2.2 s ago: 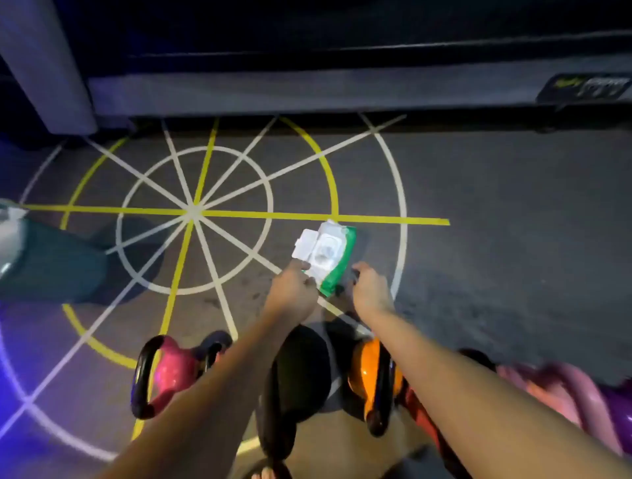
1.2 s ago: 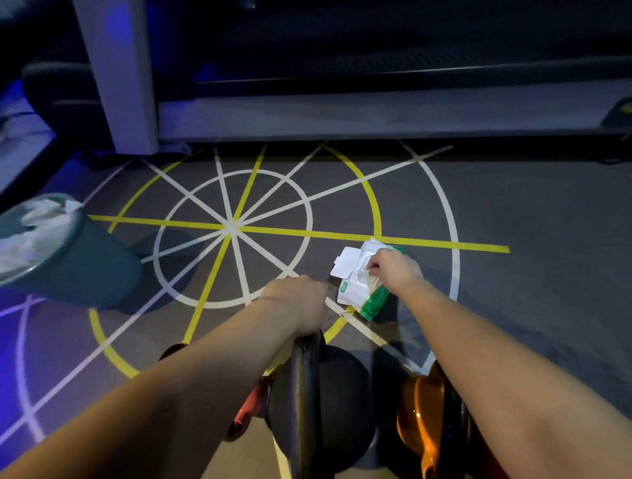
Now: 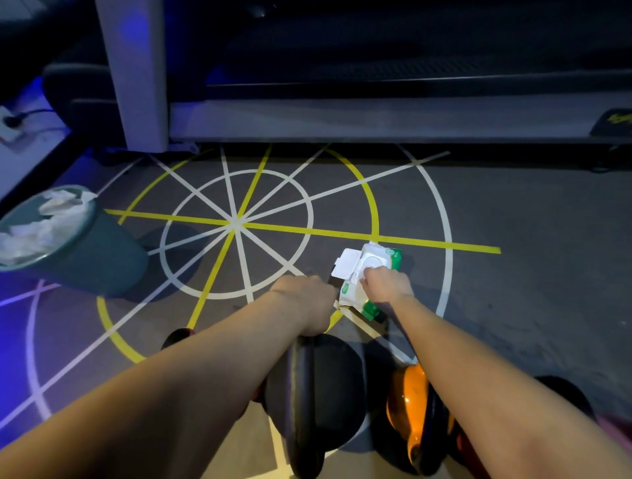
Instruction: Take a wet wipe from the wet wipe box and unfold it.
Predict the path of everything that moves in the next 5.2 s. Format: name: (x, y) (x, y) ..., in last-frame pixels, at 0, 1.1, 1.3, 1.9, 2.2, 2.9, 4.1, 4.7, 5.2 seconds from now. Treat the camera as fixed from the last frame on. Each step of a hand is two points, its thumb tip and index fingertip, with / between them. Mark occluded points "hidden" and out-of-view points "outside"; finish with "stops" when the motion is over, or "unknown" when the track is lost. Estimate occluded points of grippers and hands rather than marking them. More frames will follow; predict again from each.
green and white wet wipe pack: (365, 278) (518, 189) (561, 228) (494, 245) (473, 235) (418, 241) (388, 225) (380, 237) (386, 246)
white wet wipe: hidden outside hidden hidden outside outside outside outside (568, 271)
left hand: (322, 306)/(324, 302) outside/(555, 167) unknown

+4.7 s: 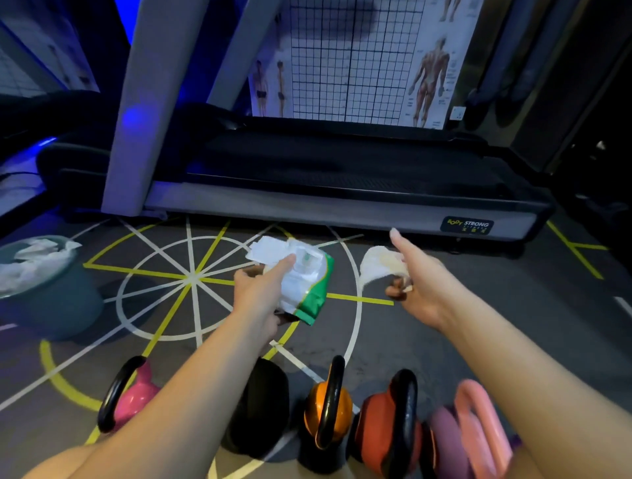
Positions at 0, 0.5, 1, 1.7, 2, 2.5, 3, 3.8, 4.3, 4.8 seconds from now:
green and white wet wipe pack: (300, 279) (310, 295) (303, 326) stops
white wet wipe: (381, 266) (377, 287) (364, 273) (365, 255) (396, 269) (346, 256) (253, 278) (268, 286) (254, 282) (278, 270)
white wet wipe: hidden hidden hidden hidden hidden (384, 263) (381, 271) (320, 305) (295, 313) (299, 314)
left hand: (297, 255)/(272, 266) (294, 282)/(273, 275) (360, 270)/(362, 270) (344, 259)/(342, 260) (342, 242)/(326, 242) (311, 228)/(315, 235) (214, 204)/(227, 224) (254, 249)/(250, 254) (256, 262)/(254, 257) (313, 215)/(291, 228)
right hand: (384, 237)/(382, 257) (379, 271)/(374, 277) (370, 251)/(360, 264) (391, 250)/(385, 262) (376, 256)/(377, 255) (386, 213)/(362, 240) (394, 250)/(396, 261) (324, 286)/(321, 291) (287, 294)/(289, 304) (318, 248)/(316, 250)

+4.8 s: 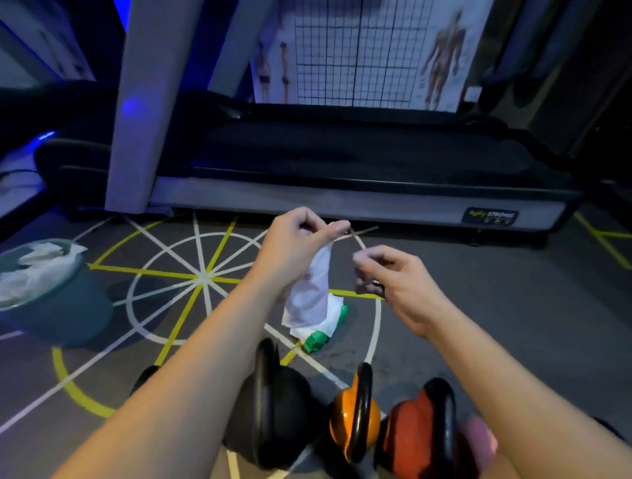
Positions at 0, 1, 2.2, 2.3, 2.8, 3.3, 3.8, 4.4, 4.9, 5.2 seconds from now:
white wet wipe: (310, 286) (370, 437) (275, 282) (269, 279) (212, 275) (98, 293) (137, 329) (150, 318) (154, 305) (170, 310)
left hand: (349, 222)/(323, 237) (443, 369)/(402, 356) (212, 264)/(216, 264) (219, 272)/(219, 275) (186, 238)/(203, 258) (60, 321)/(61, 294) (114, 323)/(107, 323) (111, 327)/(93, 333) (94, 335)/(103, 308) (124, 374)/(113, 380)
right hand: (356, 260)/(351, 261) (411, 388)/(410, 386) (280, 267)/(275, 273) (279, 267)/(275, 271) (222, 266)/(221, 273) (139, 284)/(114, 282) (153, 303)/(158, 306) (161, 298)/(179, 298) (144, 306)/(151, 308) (171, 301)/(179, 305)

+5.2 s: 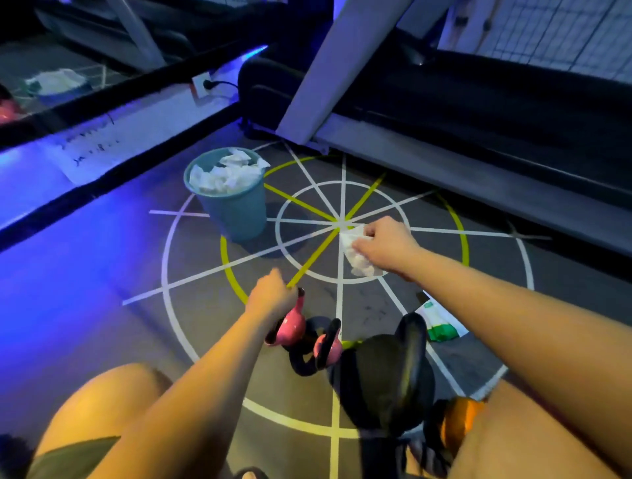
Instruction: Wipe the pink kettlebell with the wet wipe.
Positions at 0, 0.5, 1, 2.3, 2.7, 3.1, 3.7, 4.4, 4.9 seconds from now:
white wet wipe: (358, 251) (322, 350) (321, 412) (317, 424) (319, 398) (306, 400) (327, 408) (346, 440) (321, 413)
pink kettlebell with black handle: (289, 324) (292, 322) (293, 403) (299, 428) (300, 429) (296, 430) (311, 424) (321, 437) (314, 437)
left hand: (294, 286)/(283, 287) (298, 317)/(288, 321) (303, 406)/(285, 423) (308, 423)/(289, 421) (294, 427)/(289, 413) (289, 432)/(284, 405) (312, 444)/(302, 446) (315, 458)/(311, 451) (308, 450)/(309, 439)
right hand: (358, 243)/(371, 251) (335, 346)/(327, 345) (329, 399)/(323, 398) (315, 432)/(309, 419) (323, 403)/(315, 412) (313, 403)/(310, 422) (332, 409)/(332, 433) (348, 442)/(340, 447) (330, 419)/(319, 409)

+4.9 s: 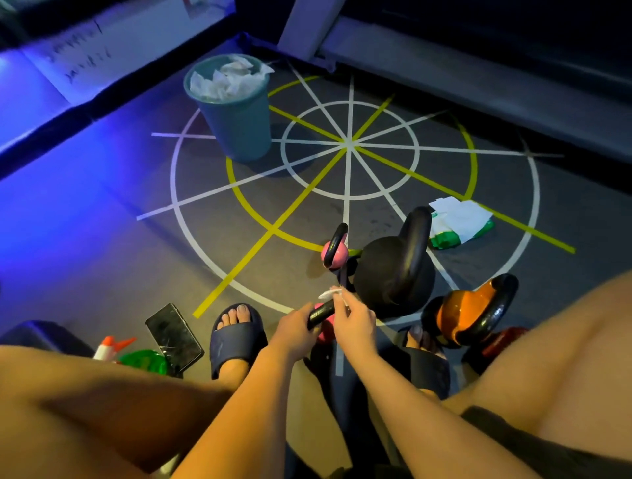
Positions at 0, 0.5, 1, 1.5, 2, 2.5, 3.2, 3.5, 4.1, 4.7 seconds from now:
white wet wipe: (331, 293) (344, 295) (352, 293) (359, 294) (360, 295) (370, 326) (354, 295) (362, 300) (335, 305) (352, 305)
pink kettlebell with black handle: (324, 322) (331, 324) (335, 324) (334, 324) (332, 324) (332, 324) (326, 323) (332, 324) (311, 325) (324, 323)
left hand: (319, 326)/(320, 319) (329, 323)/(321, 318) (325, 326)/(319, 316) (317, 328)/(318, 321) (316, 331)/(317, 320) (317, 332)/(319, 325) (314, 329)/(312, 319) (319, 330)/(316, 317) (310, 330)/(304, 320) (316, 329)/(306, 320)
right hand: (339, 297)/(329, 291) (354, 307)/(347, 307) (362, 301)/(358, 300) (365, 307)/(355, 304) (366, 303)/(360, 319) (367, 327)/(361, 332) (347, 302)/(336, 298) (358, 309)/(356, 294) (324, 326)/(316, 305) (328, 333)/(338, 295)

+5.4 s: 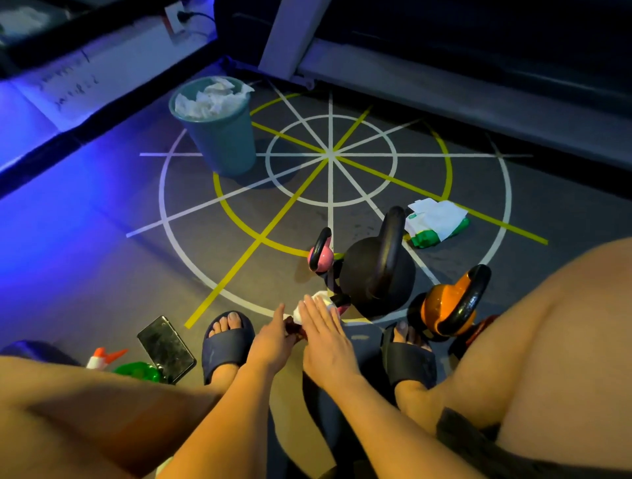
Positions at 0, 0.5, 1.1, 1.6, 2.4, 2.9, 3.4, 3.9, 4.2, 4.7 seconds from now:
white wet wipe: (314, 305) (319, 309) (296, 306) (305, 303) (295, 297) (295, 298) (294, 311) (291, 307) (294, 310) (290, 301)
pink kettlebell with black handle: (299, 327) (325, 324) (319, 327) stops
left hand: (296, 335)/(281, 303) (318, 307)/(310, 288) (299, 315)/(302, 295) (299, 311)/(304, 295) (292, 312)/(299, 295) (294, 313)/(296, 294) (294, 305)/(302, 303) (293, 305)/(300, 304) (289, 306)/(297, 299) (292, 306)/(300, 304)
right hand: (317, 341)/(305, 298) (335, 308)/(334, 278) (327, 326)/(338, 315) (331, 328)/(335, 318) (332, 324)/(335, 318) (329, 326)/(332, 317) (333, 324)/(332, 315) (333, 323)/(333, 313) (333, 323)/(333, 316) (329, 327)/(328, 315)

